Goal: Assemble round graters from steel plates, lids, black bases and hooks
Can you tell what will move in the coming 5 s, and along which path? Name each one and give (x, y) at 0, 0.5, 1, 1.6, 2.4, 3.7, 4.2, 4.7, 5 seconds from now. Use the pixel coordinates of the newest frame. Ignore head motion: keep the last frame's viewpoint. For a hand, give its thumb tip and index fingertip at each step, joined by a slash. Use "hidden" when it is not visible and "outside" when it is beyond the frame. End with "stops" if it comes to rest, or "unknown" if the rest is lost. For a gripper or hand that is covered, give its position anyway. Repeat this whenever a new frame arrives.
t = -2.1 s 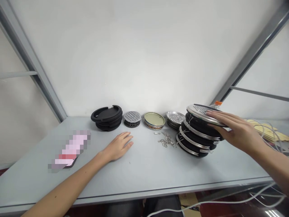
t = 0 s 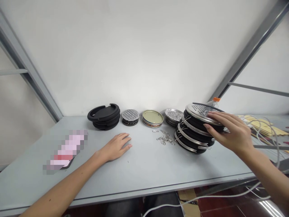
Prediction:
gold metal lid with blue underside: (153, 116) (153, 116) (153, 116) (153, 116) (153, 116) (153, 118) (147, 120) (137, 132) (136, 135)
left hand: (131, 146)/(132, 140) (130, 147)/(132, 139) (130, 145)/(132, 139) (128, 145)/(129, 136) (127, 143)/(129, 136) (128, 143)/(130, 137) (128, 138)/(129, 125) (128, 138)/(130, 135) (131, 145)/(132, 142)
right hand: (206, 124)/(208, 115) (157, 143)/(149, 140) (140, 129)/(138, 124) (145, 129)/(145, 122) (138, 136)/(136, 132) (152, 124)/(149, 121) (155, 118)/(156, 113) (148, 123)/(141, 124) (150, 125)/(148, 123)

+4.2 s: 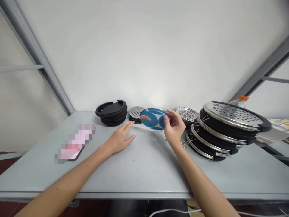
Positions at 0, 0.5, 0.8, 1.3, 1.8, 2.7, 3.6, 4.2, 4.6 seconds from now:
gold metal lid with blue underside: (155, 119) (144, 131) (143, 134) (142, 138) stops
left hand: (134, 136)/(135, 123) (134, 136)/(136, 133) (137, 143)/(138, 141) (137, 147)/(137, 143) (136, 144)/(137, 130) (134, 150)/(136, 130) (135, 142)/(136, 130) stops
right hand: (165, 117)/(166, 111) (156, 122)/(149, 122) (158, 123)/(156, 121) (161, 126)/(157, 122) (152, 127)/(150, 124) (150, 129)/(147, 129) (140, 128)/(141, 119) stops

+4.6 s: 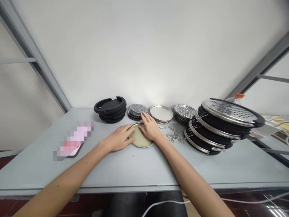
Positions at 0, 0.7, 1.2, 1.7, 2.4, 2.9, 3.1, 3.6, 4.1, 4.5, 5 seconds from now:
small perforated steel plate: (138, 109) (139, 109) (142, 102) (138, 124) (139, 124) (141, 125) (141, 128) (141, 125) (137, 120) (141, 126) (142, 127)
left hand: (135, 139)/(136, 128) (136, 140)/(136, 128) (134, 137)/(136, 124) (129, 126)/(127, 113) (127, 124)/(128, 124) (131, 123)/(129, 124) (132, 123)/(129, 125) (132, 125)/(130, 124) (128, 123)/(129, 125) (131, 130)/(134, 131) (134, 135)/(136, 125)
right hand: (140, 126)/(141, 114) (144, 122)/(144, 110) (150, 117)/(149, 107) (151, 124)/(146, 122) (152, 125)/(147, 126) (151, 121)/(151, 120) (151, 121)/(153, 117) (152, 120)/(153, 116) (154, 115)/(152, 116) (149, 121)/(148, 119) (151, 122)/(152, 119)

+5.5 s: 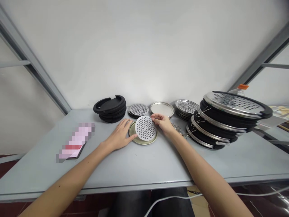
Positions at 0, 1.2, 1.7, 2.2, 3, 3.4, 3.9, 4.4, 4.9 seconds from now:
small perforated steel plate: (145, 128) (142, 130) (142, 132) (142, 131) (141, 133) stops
left hand: (137, 135)/(135, 121) (134, 136)/(134, 124) (133, 135)/(135, 126) (134, 133)/(134, 126) (135, 137)/(133, 128) (134, 147)/(134, 126) stops
right hand: (152, 119)/(152, 117) (151, 125)/(145, 121) (151, 127)/(144, 123) (152, 127)/(145, 123) (151, 128)/(144, 126) (151, 128)/(144, 126) (150, 130)/(145, 129) (148, 128)/(144, 124) (144, 130)/(142, 126)

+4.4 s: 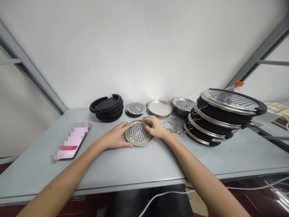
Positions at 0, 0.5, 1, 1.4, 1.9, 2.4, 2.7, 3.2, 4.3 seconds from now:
right hand: (145, 126)/(141, 123) (141, 129)/(139, 124) (140, 128)/(139, 123) (139, 129)/(139, 124) (140, 127)/(138, 126) (143, 123)/(140, 123) (145, 124)/(139, 117) (142, 125)/(139, 116) (152, 116)/(151, 113)

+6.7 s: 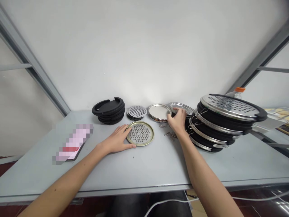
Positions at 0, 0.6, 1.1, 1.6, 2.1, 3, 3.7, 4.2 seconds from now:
rimmed perforated steel lid: (182, 108) (178, 109) (164, 107) (159, 106) (166, 108) (170, 108) (168, 106) (158, 107)
right hand: (170, 114)/(173, 109) (172, 114)/(175, 110) (167, 113)/(168, 109) (164, 113)/(163, 112) (165, 114)/(162, 114) (167, 115)/(163, 114) (165, 114)/(162, 115) (158, 116)/(156, 117)

